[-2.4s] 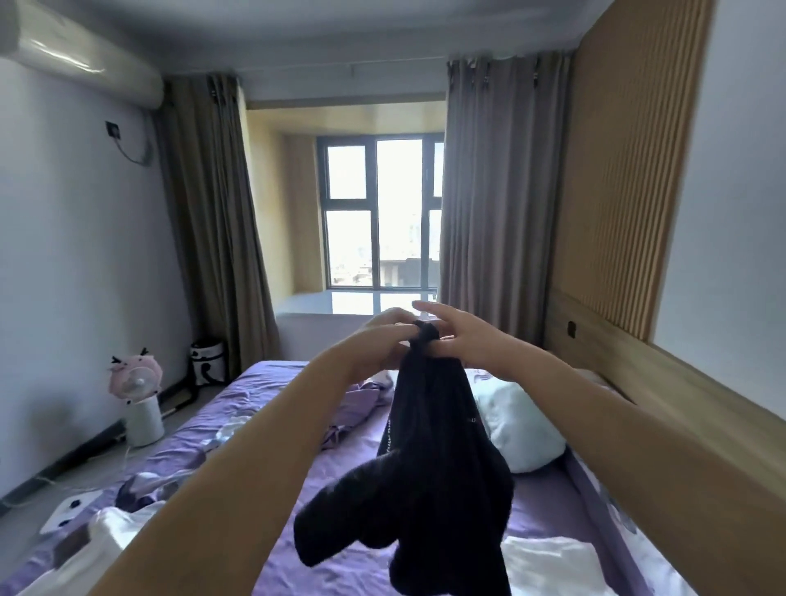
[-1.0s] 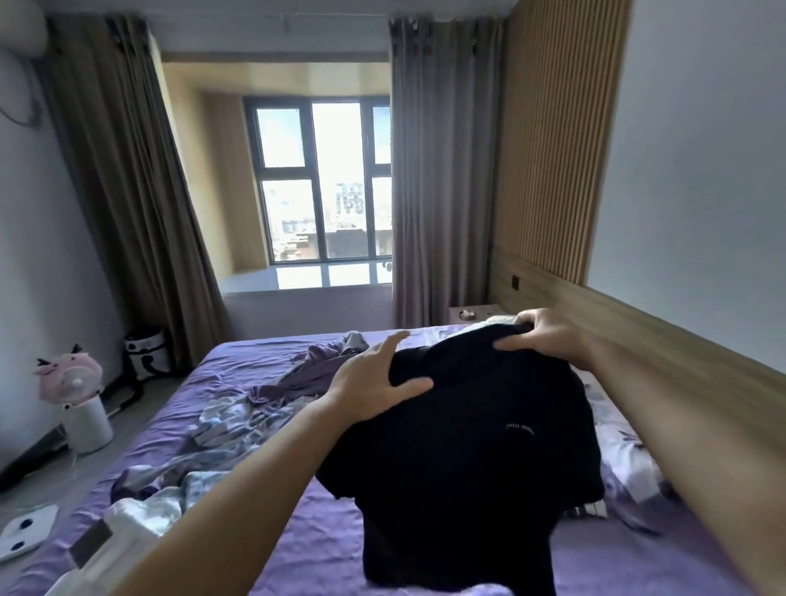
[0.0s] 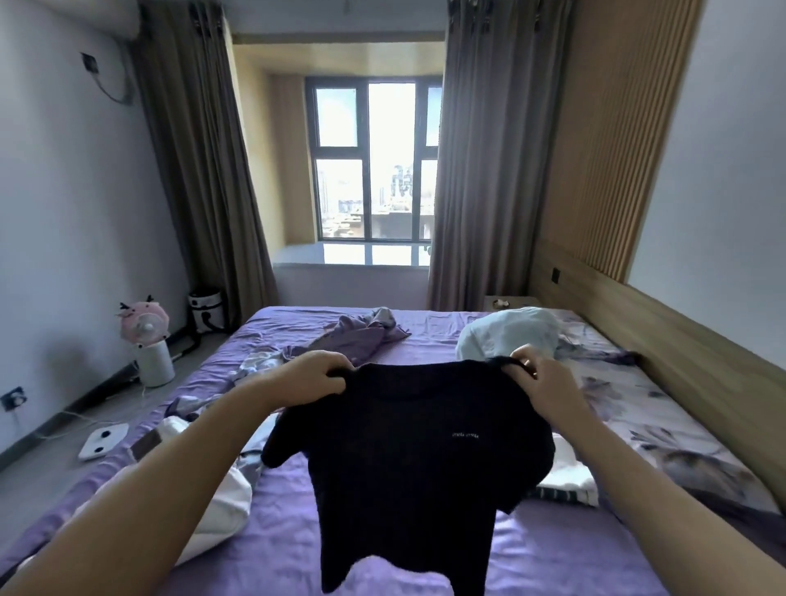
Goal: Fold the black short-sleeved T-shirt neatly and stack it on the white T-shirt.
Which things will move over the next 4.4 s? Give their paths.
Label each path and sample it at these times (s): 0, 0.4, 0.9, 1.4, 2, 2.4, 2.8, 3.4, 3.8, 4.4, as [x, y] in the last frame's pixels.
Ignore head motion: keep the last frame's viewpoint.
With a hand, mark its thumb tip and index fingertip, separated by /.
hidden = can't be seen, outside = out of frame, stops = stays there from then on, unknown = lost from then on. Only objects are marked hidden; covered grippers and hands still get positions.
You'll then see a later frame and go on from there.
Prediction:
black short-sleeved T-shirt: [411, 461] [446, 539] outside [419, 565] [410, 520] [409, 526] [409, 526] [410, 514] [416, 501] [405, 519]
left hand: [346, 383]/[355, 380] [367, 454]/[348, 449] [348, 474]/[361, 470] [363, 478]/[362, 482] [371, 446]/[368, 449] [374, 469]/[366, 458] [433, 504]/[433, 500] [465, 484]/[456, 465] [474, 460]/[459, 467] [456, 481]/[462, 468]
right hand: [503, 363]/[507, 361] [528, 435]/[524, 435] [508, 471]/[513, 470] [459, 478]/[469, 482] [445, 448]/[455, 451] [442, 475]/[449, 459] [459, 474]/[447, 453] [473, 485]/[469, 467] [454, 487]/[470, 466] [440, 541]/[454, 518]

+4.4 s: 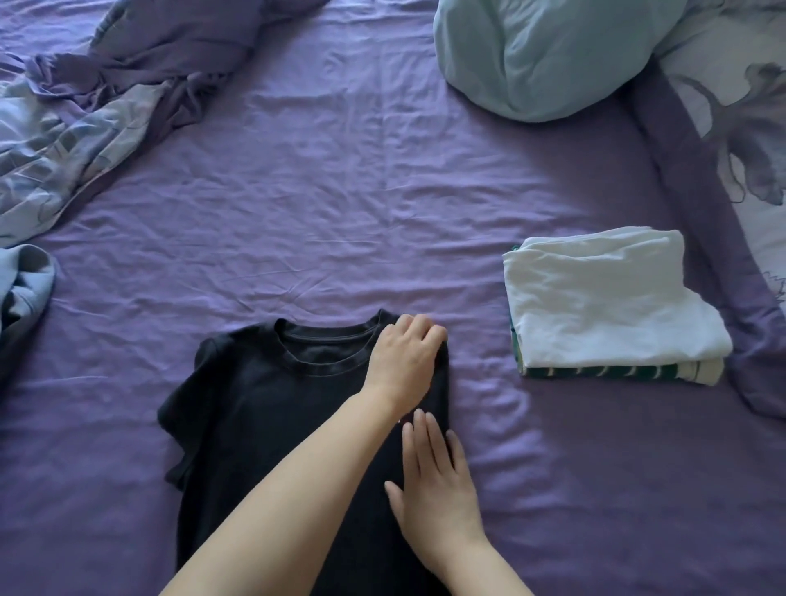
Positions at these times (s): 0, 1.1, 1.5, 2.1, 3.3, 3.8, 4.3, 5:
black short-sleeved T-shirt: [313, 473] [320, 472] [299, 459] [296, 463] [325, 479] [326, 497] [327, 544] [321, 565]
left hand: [425, 363]/[439, 339] [188, 369]/[188, 348] [193, 384]/[196, 377] [162, 402]/[161, 392] [238, 438]/[234, 373] [250, 440]/[237, 373] outside outside
right hand: [389, 496]/[418, 436] [223, 406]/[223, 364] [237, 357]/[205, 326] [164, 385]/[134, 373] [265, 410]/[261, 366] [284, 441]/[301, 401] outside/[355, 588] outside

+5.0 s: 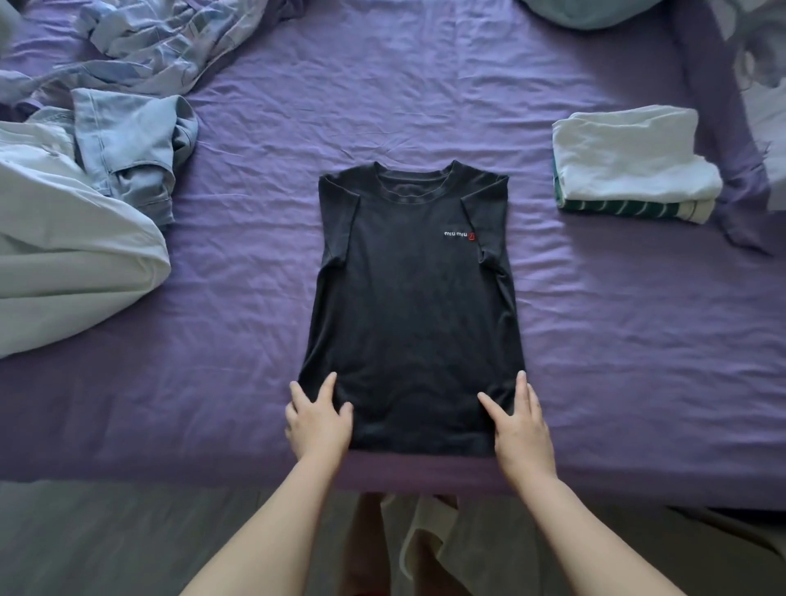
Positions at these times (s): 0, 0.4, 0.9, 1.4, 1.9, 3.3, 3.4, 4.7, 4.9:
black short-sleeved T-shirt: [415, 307] [419, 306] [414, 253] [410, 251] [418, 237] [423, 234] [424, 233] [390, 209] [368, 199]
left hand: [346, 402]/[328, 370] [318, 372]/[301, 348] [316, 245]/[317, 230] [330, 188]/[325, 190] [311, 169]/[309, 175] [377, 179]/[372, 168] [375, 177]/[376, 165] [395, 192]/[392, 188] [337, 190]/[340, 186]
right hand: [509, 429]/[479, 387] [508, 380]/[508, 362] [510, 248]/[499, 236] [491, 204]/[498, 203] [524, 174]/[524, 185] [480, 174]/[491, 176] [479, 173]/[490, 171] [426, 204]/[435, 168] [361, 209]/[358, 169]

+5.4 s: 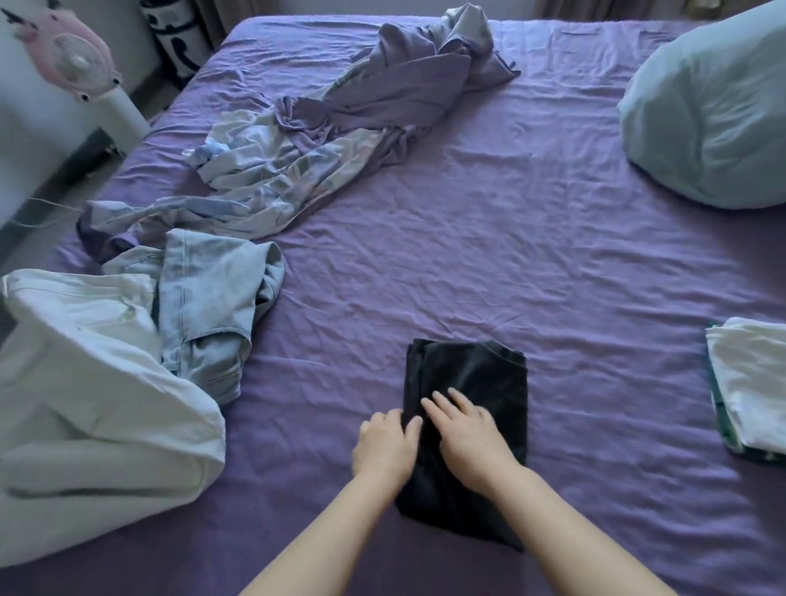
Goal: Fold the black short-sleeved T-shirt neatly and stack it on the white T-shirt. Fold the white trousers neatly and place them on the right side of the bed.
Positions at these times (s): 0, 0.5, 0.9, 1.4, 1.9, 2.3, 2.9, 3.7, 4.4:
black short-sleeved T-shirt: [467, 436] [472, 444] [637, 407] outside outside outside stops
white trousers: [104, 418] [104, 418] [104, 418] [104, 418] [104, 418] [104, 418] [104, 418] [104, 418] [137, 398]
left hand: [418, 417]/[402, 414] [439, 465]/[404, 445] [512, 414]/[506, 403] outside/[753, 316] outside outside [691, 463]/[655, 430] [196, 500]/[192, 487] [16, 374]/outside
right hand: [443, 427]/[422, 388] [458, 391]/[464, 327] [614, 381]/[602, 368] outside outside outside [764, 549]/[754, 482] [271, 489]/[281, 473] [66, 379]/[72, 325]

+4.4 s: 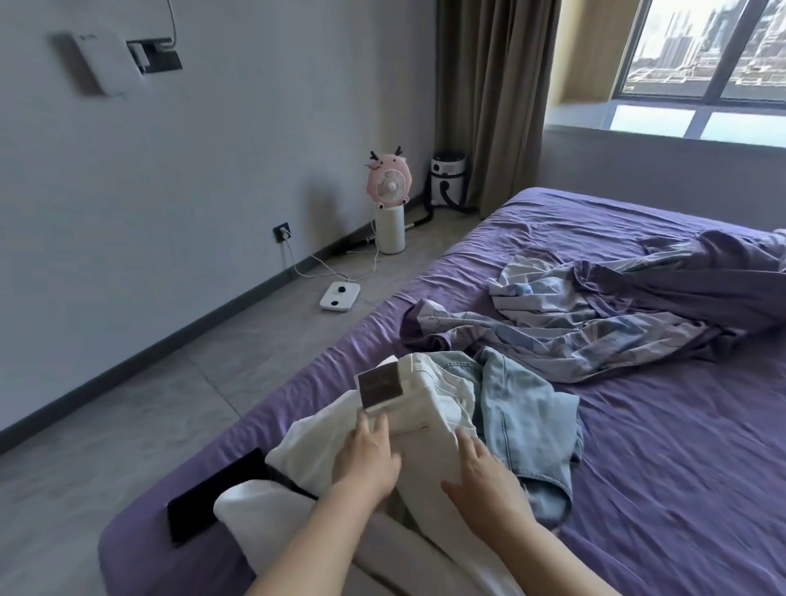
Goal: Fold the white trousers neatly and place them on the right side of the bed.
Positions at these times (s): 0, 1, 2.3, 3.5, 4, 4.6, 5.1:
white trousers: [399, 485] [463, 472] hidden hidden hidden hidden hidden
left hand: [398, 443]/[382, 402] [760, 324]/[776, 364] unknown
right hand: [442, 473]/[455, 422] outside unknown

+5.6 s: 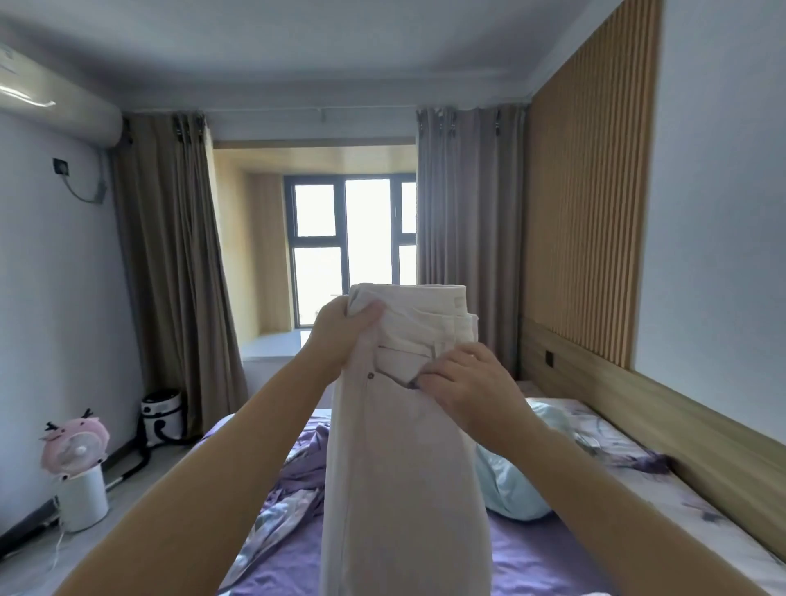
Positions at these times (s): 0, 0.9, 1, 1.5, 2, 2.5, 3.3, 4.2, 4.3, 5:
white trousers: [405, 455] [400, 478] [399, 479] [399, 479] [399, 474] [400, 463] [426, 442] [396, 445] [398, 447] [404, 438]
left hand: [380, 303]/[377, 308] [373, 306]/[365, 316] [370, 306]/[363, 317] [362, 311]/[355, 321] [354, 311]/[346, 321] [359, 309]/[354, 314] [401, 285]/[398, 284] [386, 284]/[381, 286] [388, 283]/[382, 285] [364, 280]/[345, 292]
right hand: [435, 379]/[421, 377] [409, 363]/[406, 379] [409, 365]/[404, 378] [389, 372]/[393, 389] [378, 375]/[371, 380] [430, 363]/[431, 378] [446, 341]/[454, 345] [428, 331]/[442, 341] [434, 332]/[452, 334] [418, 303]/[443, 301]

